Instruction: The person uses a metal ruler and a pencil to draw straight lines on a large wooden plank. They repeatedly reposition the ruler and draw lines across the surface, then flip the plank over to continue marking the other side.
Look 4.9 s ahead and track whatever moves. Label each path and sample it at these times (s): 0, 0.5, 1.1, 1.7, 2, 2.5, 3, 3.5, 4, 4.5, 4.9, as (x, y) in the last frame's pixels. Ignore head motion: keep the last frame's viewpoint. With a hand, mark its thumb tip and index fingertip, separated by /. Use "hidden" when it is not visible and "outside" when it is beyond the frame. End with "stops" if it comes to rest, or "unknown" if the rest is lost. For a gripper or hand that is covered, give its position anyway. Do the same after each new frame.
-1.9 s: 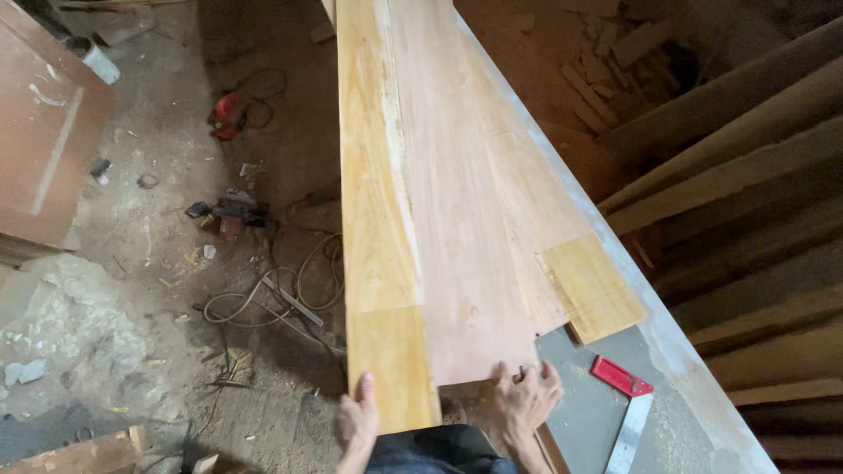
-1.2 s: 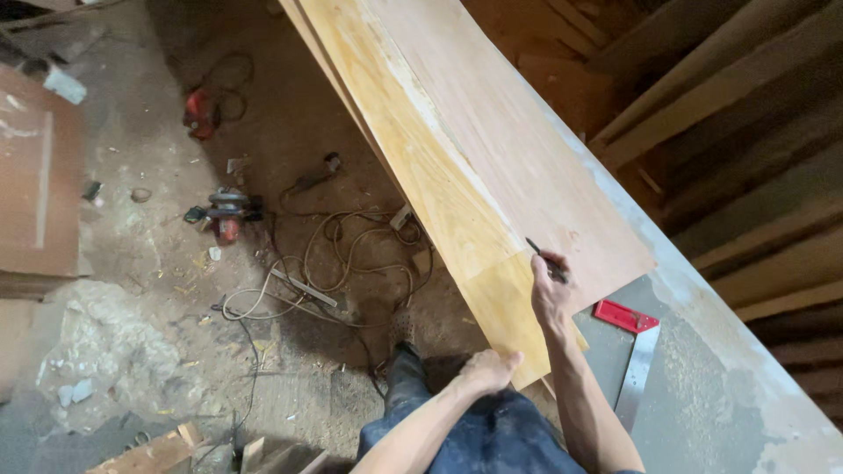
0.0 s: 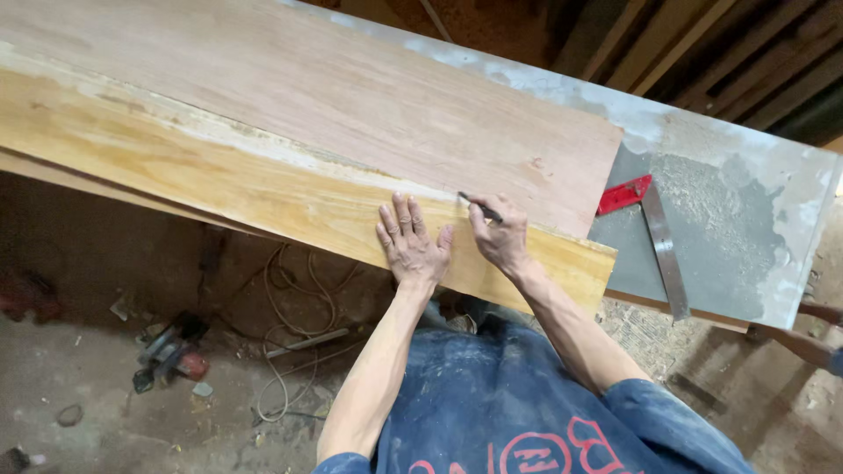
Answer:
metal try square with red handle: (657, 226) (657, 226) (657, 226) (686, 201) (700, 208) (541, 158) (537, 135) (555, 113) (543, 102) (601, 130) (605, 130)
black pencil: (479, 207) (472, 140) (646, 209) (715, 218) (714, 235) (571, 188) (590, 183) (600, 183) (613, 188) (639, 190) (624, 177)
left hand: (449, 228)/(408, 197) (448, 229)/(406, 197) (444, 228)/(404, 196) (581, 247)/(581, 242) (573, 164)/(565, 161) (527, 104)/(522, 104) (527, 97)/(524, 89) (539, 101)/(534, 94) (526, 86)/(516, 87) (583, 117)/(575, 111) (586, 114)/(581, 108)
right hand: (475, 205)/(474, 197) (469, 140)/(466, 131) (630, 201)/(622, 221) (672, 226)/(696, 232) (671, 229)/(688, 241) (540, 182)/(553, 205) (604, 176)/(580, 173) (615, 182)/(588, 181) (629, 187)/(604, 185) (655, 190)/(632, 186) (624, 175)/(621, 169)

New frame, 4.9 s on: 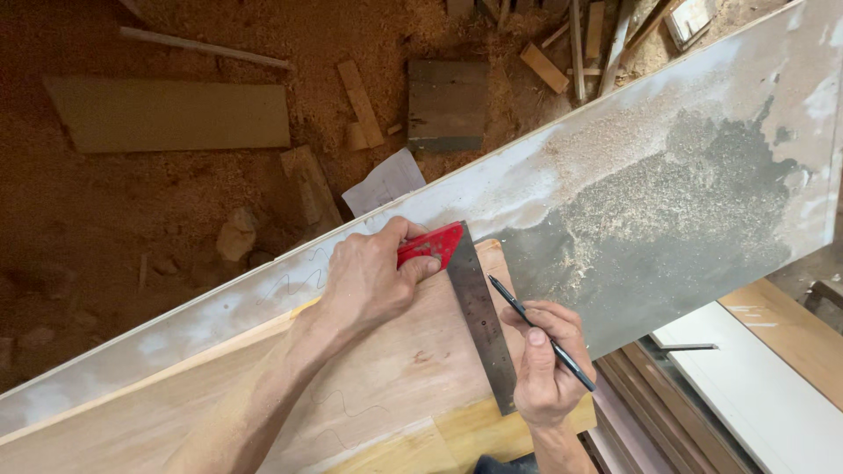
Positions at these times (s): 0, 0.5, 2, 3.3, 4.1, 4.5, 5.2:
metal try square with red handle: (474, 300) (475, 297) (471, 293) (487, 433) (517, 414) stops
black pencil: (541, 333) (533, 324) (548, 392) (521, 473) (523, 456) stops
left hand: (437, 260)/(424, 237) (437, 260)/(418, 240) (420, 236)/(397, 208) (486, 471)/(492, 463) outside/(514, 440) stops
right hand: (539, 331)/(531, 311) (530, 321)/(525, 303) (543, 390)/(530, 378) (489, 463)/outside (501, 436)/(503, 460) stops

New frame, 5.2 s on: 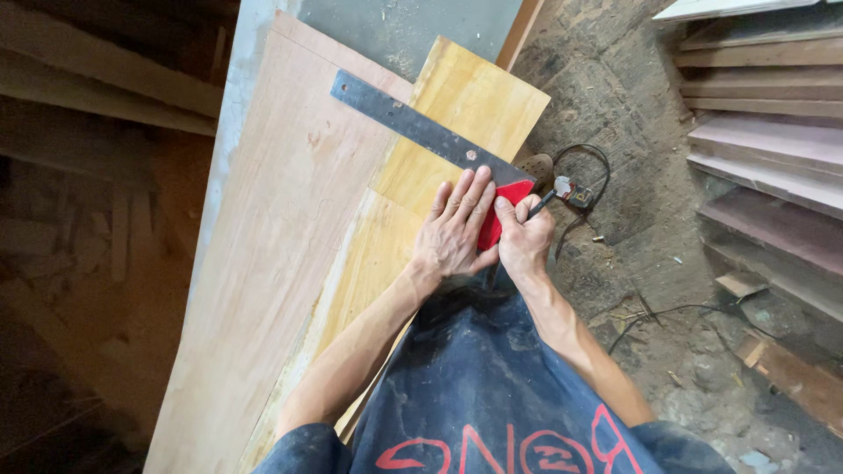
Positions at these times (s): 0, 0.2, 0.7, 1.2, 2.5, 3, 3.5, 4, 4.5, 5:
metal try square with red handle: (444, 141) (444, 141) (444, 142) (437, 138) (466, 194) (437, 355) (297, 380) (217, 348) (208, 365) (191, 361)
black pencil: (540, 204) (539, 204) (558, 214) (498, 138) (608, 246) (555, 252) (432, 296) (298, 367) (235, 320) (235, 327)
left hand: (499, 244)/(489, 181) (498, 242)/(489, 181) (498, 246)/(489, 180) (498, 245)/(490, 181) (496, 274)/(492, 247) (477, 396)/(453, 400) (322, 408)/(315, 406) (197, 367)/(199, 363) (184, 358)/(184, 325) (181, 357)/(185, 325)
right hand: (501, 198)/(517, 224) (501, 198)/(517, 223) (558, 194)/(544, 193) (494, 139)/(491, 130) (611, 237)/(601, 239) (560, 236)/(551, 243) (430, 279)/(429, 286) (288, 353)/(298, 357) (224, 306)/(235, 312) (225, 314)/(236, 320)

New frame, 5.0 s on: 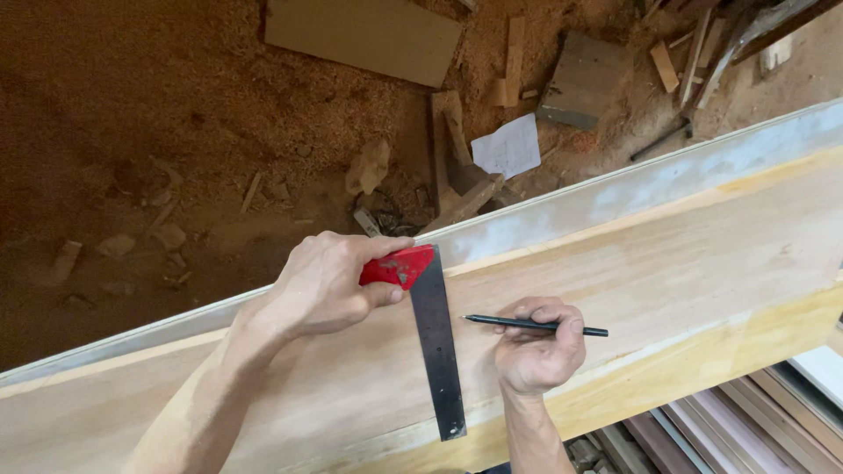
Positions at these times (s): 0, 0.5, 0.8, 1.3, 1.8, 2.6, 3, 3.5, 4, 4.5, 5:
metal try square with red handle: (432, 324) (368, 322) (318, 326) (365, 329) (387, 320) (518, 306) (520, 303) (524, 296) (521, 299) (523, 298) (516, 302)
black pencil: (535, 325) (552, 342) (498, 351) (498, 343) (493, 341) (598, 332) (603, 315) (601, 314) (592, 328) (587, 319) (593, 353)
left hand: (399, 299)/(413, 241) (322, 272)/(332, 235) (258, 280)/(266, 245) (329, 299)/(326, 271) (346, 289)/(335, 263) (483, 255)/(465, 228) (483, 259)/(464, 232) (488, 262)/(464, 241) (486, 262)/(460, 240) (489, 260)/(468, 236) (480, 259)/(464, 231)
right hand: (583, 321)/(543, 318) (595, 343)/(559, 333) (528, 353)/(503, 338) (545, 330)/(508, 337) (543, 328)/(506, 337) (619, 337)/(598, 323) (598, 309)/(598, 296) (606, 316)/(598, 302) (590, 326)/(585, 313) (584, 317)/(580, 305) (583, 345)/(584, 337)

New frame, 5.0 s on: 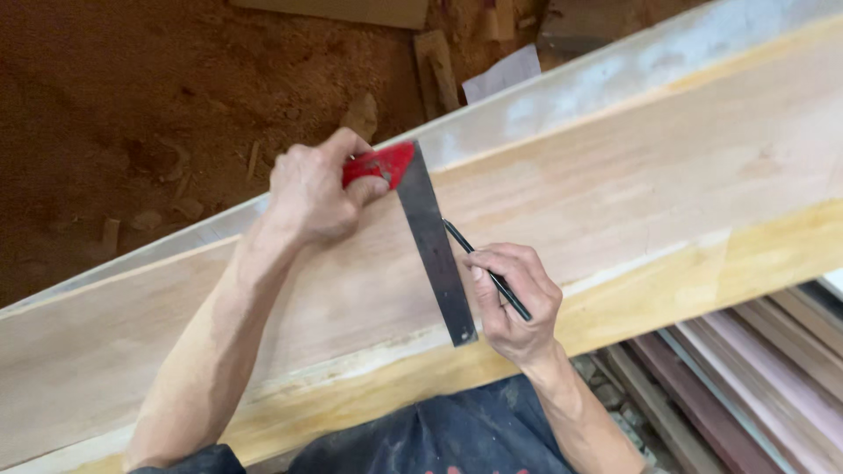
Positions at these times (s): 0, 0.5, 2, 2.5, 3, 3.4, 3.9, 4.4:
metal try square with red handle: (427, 228) (423, 215) (437, 220) (439, 214) (441, 216) (443, 218) (443, 219) (438, 214)
black pencil: (489, 270) (510, 378) (509, 251) (508, 246) (506, 238) (500, 231) (515, 315) (486, 167)
left hand: (382, 186)/(366, 159) (374, 168)/(355, 139) (398, 181)/(379, 157) (405, 177)/(383, 158) (403, 181)/(382, 157) (404, 178)/(381, 155) (401, 172)/(382, 143) (392, 160)/(373, 131)
right hand: (480, 263)/(477, 255) (503, 374)/(504, 367) (505, 249)/(505, 238) (506, 245)/(506, 234) (503, 235)/(502, 224) (493, 228)/(494, 216) (504, 305)/(506, 298) (477, 177)/(466, 178)

